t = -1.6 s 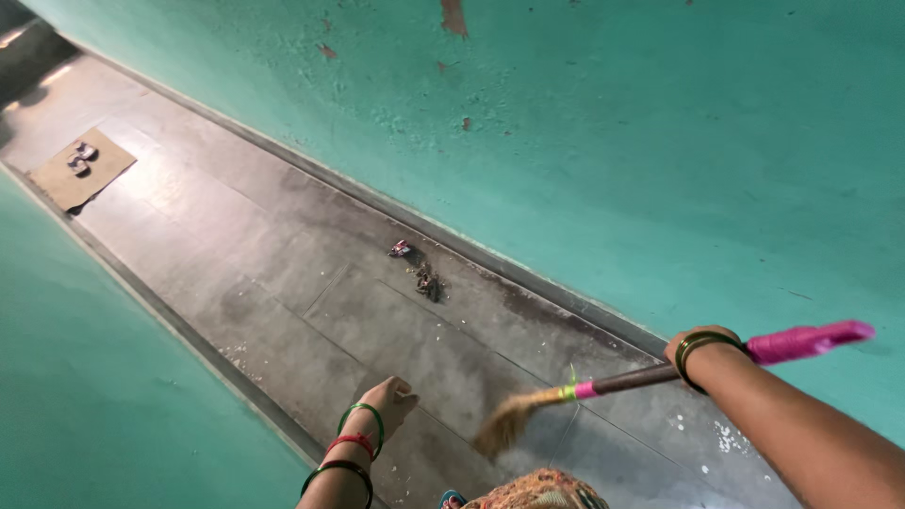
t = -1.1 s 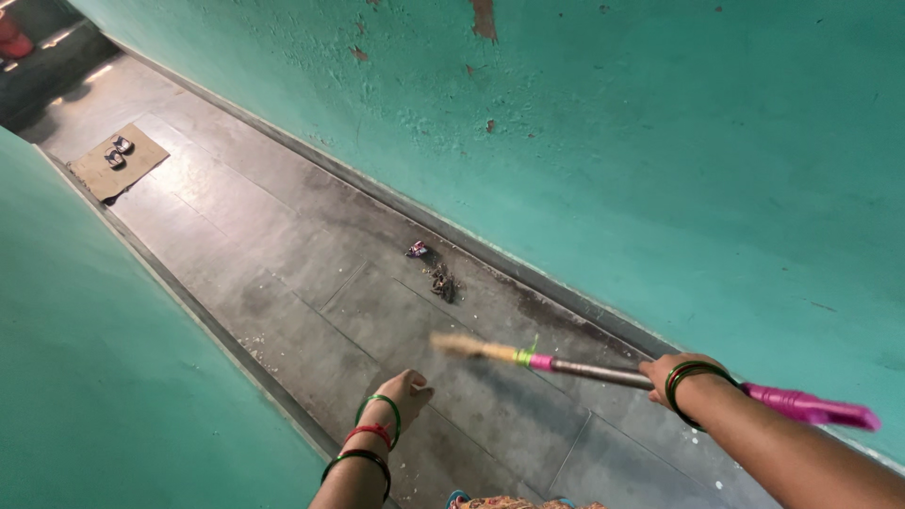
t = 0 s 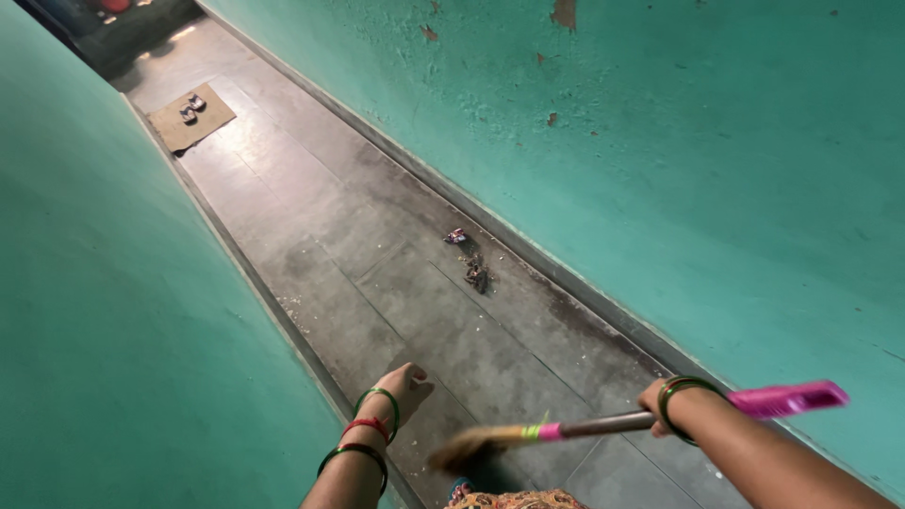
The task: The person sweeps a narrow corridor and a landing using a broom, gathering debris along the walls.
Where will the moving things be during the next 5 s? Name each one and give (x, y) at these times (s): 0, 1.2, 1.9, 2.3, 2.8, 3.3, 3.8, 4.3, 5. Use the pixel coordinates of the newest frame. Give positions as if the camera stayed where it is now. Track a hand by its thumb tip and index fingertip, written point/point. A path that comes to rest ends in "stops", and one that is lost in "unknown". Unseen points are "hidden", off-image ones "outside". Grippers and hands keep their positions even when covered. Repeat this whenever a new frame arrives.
grass broom with pink and steel handle: (611, 424) (484, 311) (485, 282) (448, 328) (493, 239) (466, 259) (403, 228) (414, 234) (457, 261)
left hand: (432, 385)/(421, 375) (350, 302)/(345, 299) (355, 282)/(352, 282) (353, 268)/(349, 268) (363, 267)/(356, 269) (352, 237)/(346, 239) (304, 206)/(299, 210) (300, 205)/(298, 208) (348, 198)/(348, 201)
right hand: (658, 438)/(651, 418) (513, 333)/(521, 319) (509, 305)/(520, 292) (477, 328)/(477, 316) (517, 254)/(523, 243) (490, 265)/(493, 256) (421, 237)/(428, 228) (429, 246)/(439, 238) (471, 273)/(482, 265)

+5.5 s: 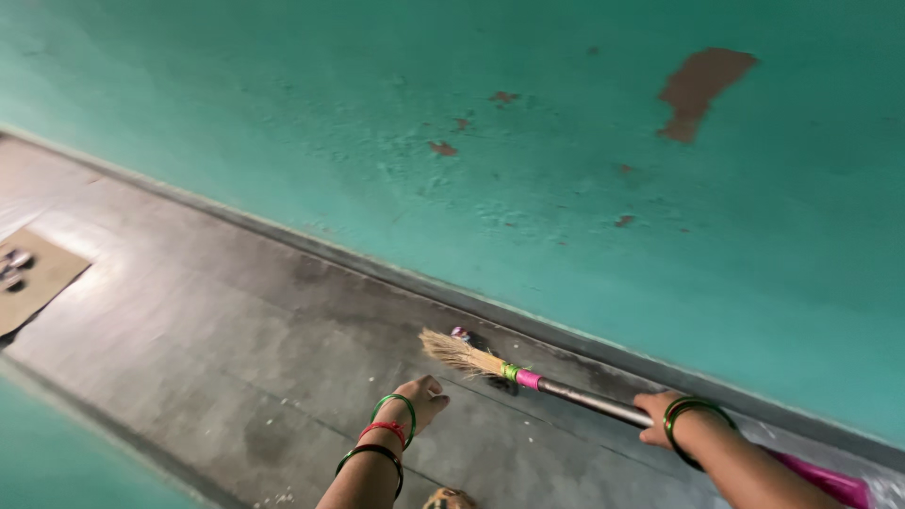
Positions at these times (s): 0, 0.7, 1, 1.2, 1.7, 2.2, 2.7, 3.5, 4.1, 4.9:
grass broom with pink and steel handle: (601, 404) (730, 507) (606, 442) (599, 437) outside outside (440, 436) (440, 421) outside (362, 379)
crumpled pink wrapper: (461, 334) (461, 334) (461, 334) (461, 334) (461, 334) (461, 334) (431, 291) (278, 232) (278, 232) (264, 244)
clump of dark dirt and debris: (502, 383) (502, 383) (502, 383) (502, 383) (502, 383) (502, 383) (451, 312) (395, 294) (395, 294) (314, 263)
left hand: (445, 400)/(436, 392) (486, 351)/(484, 344) (444, 337)/(443, 332) (459, 345)/(458, 338) (477, 350)/(475, 342) (461, 340)/(465, 330) (398, 299)/(407, 298) (363, 301)/(370, 300) (372, 324)/(380, 320) (337, 303)/(341, 301)
right hand: (643, 438)/(640, 409) outside (619, 489)/(625, 488) (610, 486)/(624, 476) outside outside (425, 487)/(439, 474) (427, 459)/(443, 453) outside (359, 426)/(382, 400)

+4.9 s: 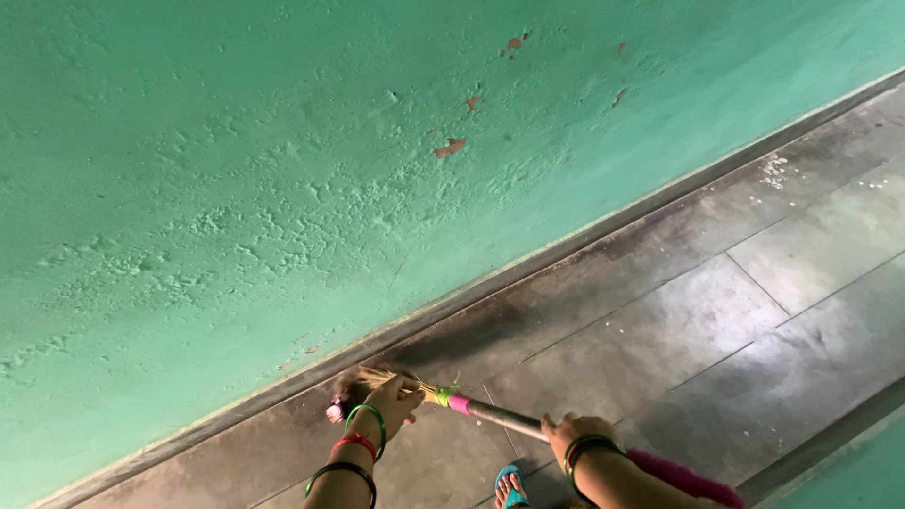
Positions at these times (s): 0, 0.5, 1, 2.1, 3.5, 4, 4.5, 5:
grass broom with pink and steel handle: (516, 421) (597, 366) (603, 355) (570, 414) (612, 332) (743, 277) (637, 345) (764, 302)
left hand: (423, 394)/(415, 392) (436, 366)/(433, 362) (439, 368)/(435, 366) (459, 376)/(452, 375) (448, 367)/(439, 365) (517, 328)/(505, 327) (506, 337)/(495, 337) (543, 323)/(529, 321)
right hand: (566, 452)/(548, 416) (651, 398)/(639, 372) (638, 380)/(641, 377) (619, 447)/(616, 429) (664, 332)/(646, 321) (784, 306)/(796, 302) (682, 364)/(682, 349) (792, 330)/(805, 333)

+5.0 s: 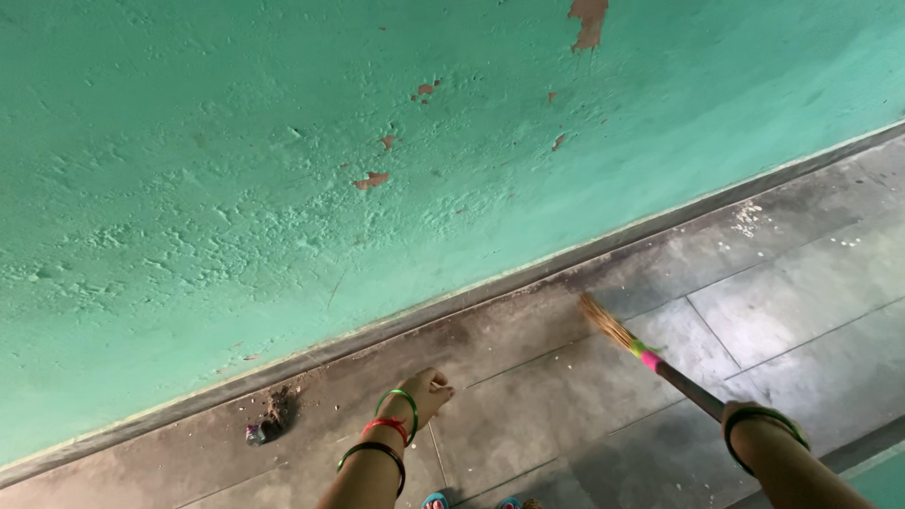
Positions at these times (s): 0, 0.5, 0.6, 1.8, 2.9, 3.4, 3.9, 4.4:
grass broom with pink and steel handle: (696, 393) (576, 421) (587, 415) (649, 392) (466, 428) (481, 432) (404, 480) (417, 461)
left hand: (452, 392)/(442, 385) (443, 396)/(434, 389) (441, 394)/(431, 389) (437, 398)/(429, 394) (288, 468)/(287, 460) (228, 502)/(231, 492) outside outside
right hand: (718, 429)/(732, 433) (618, 456)/(619, 439) (631, 448)/(632, 432) (684, 429)/(691, 425) (496, 450)/(504, 444) (511, 469)/(521, 457) outside/(447, 498) (446, 479)/(456, 477)

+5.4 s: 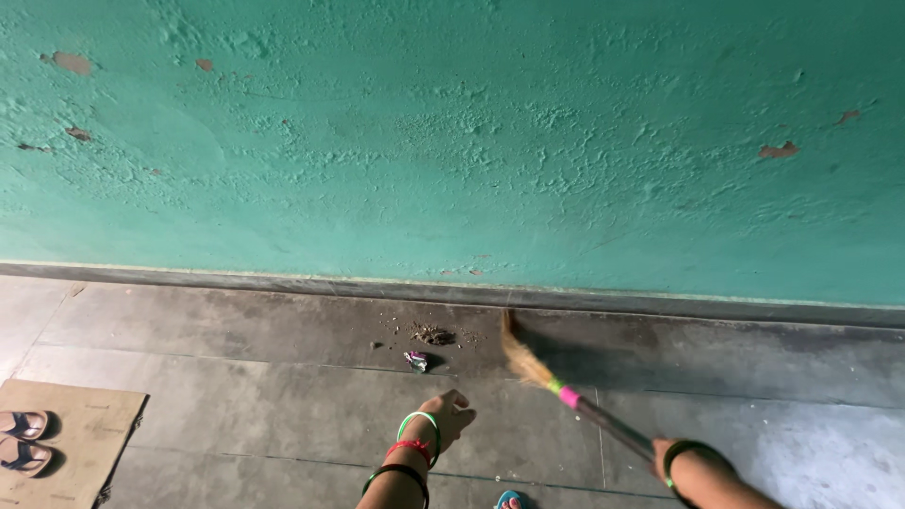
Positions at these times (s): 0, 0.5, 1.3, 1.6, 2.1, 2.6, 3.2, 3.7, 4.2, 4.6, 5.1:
grass broom with pink and steel handle: (617, 428) (503, 394) (512, 354) (520, 388) (510, 311) (550, 292) (557, 270) (542, 327) (462, 380) (431, 345) (383, 415)
clump of dark dirt and debris: (433, 335) (367, 348) (364, 312) stops
left hand: (474, 415)/(464, 405) (425, 418)/(415, 409) (403, 430)/(395, 427) (376, 441)/(367, 443) (410, 447)/(397, 451) (445, 417)/(431, 419) (456, 398)/(442, 399) (432, 429)/(418, 432) (349, 456)/(340, 458) (268, 483)/(262, 486) (272, 467)/(267, 468)
right hand: (652, 466)/(658, 454) (538, 423)/(538, 395) (559, 362)/(536, 337) (562, 365)/(543, 355) (552, 309)/(540, 293) (587, 284)/(575, 273) (595, 255)/(583, 254) (572, 317)/(559, 302) (499, 362)/(484, 348) (465, 345)/(460, 328) (415, 400)/(408, 383)

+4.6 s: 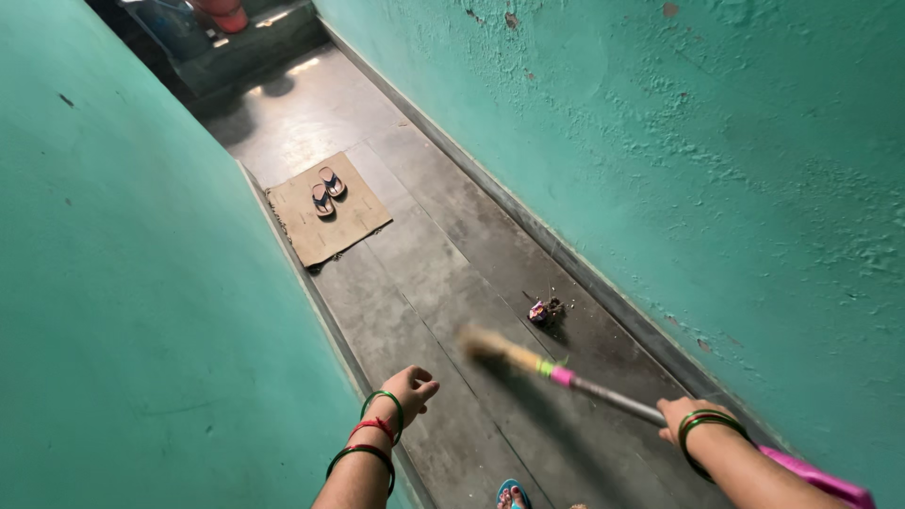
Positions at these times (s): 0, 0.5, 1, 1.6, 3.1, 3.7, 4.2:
grass broom with pink and steel handle: (625, 403) (542, 418) (558, 293) (548, 281) (444, 269) (374, 216) (405, 195)
left hand: (436, 384)/(426, 381) (442, 374)/(433, 370) (428, 339)/(419, 339) (426, 296)/(416, 299) (334, 256)/(333, 262) (329, 227)/(327, 233) (322, 233)/(320, 241)
right hand: (663, 435)/(666, 414) (582, 435)/(582, 414) (601, 321)/(601, 306) (589, 291)/(588, 275) (480, 276)/(481, 263) (404, 241)/(404, 227) (419, 224)/(421, 208)

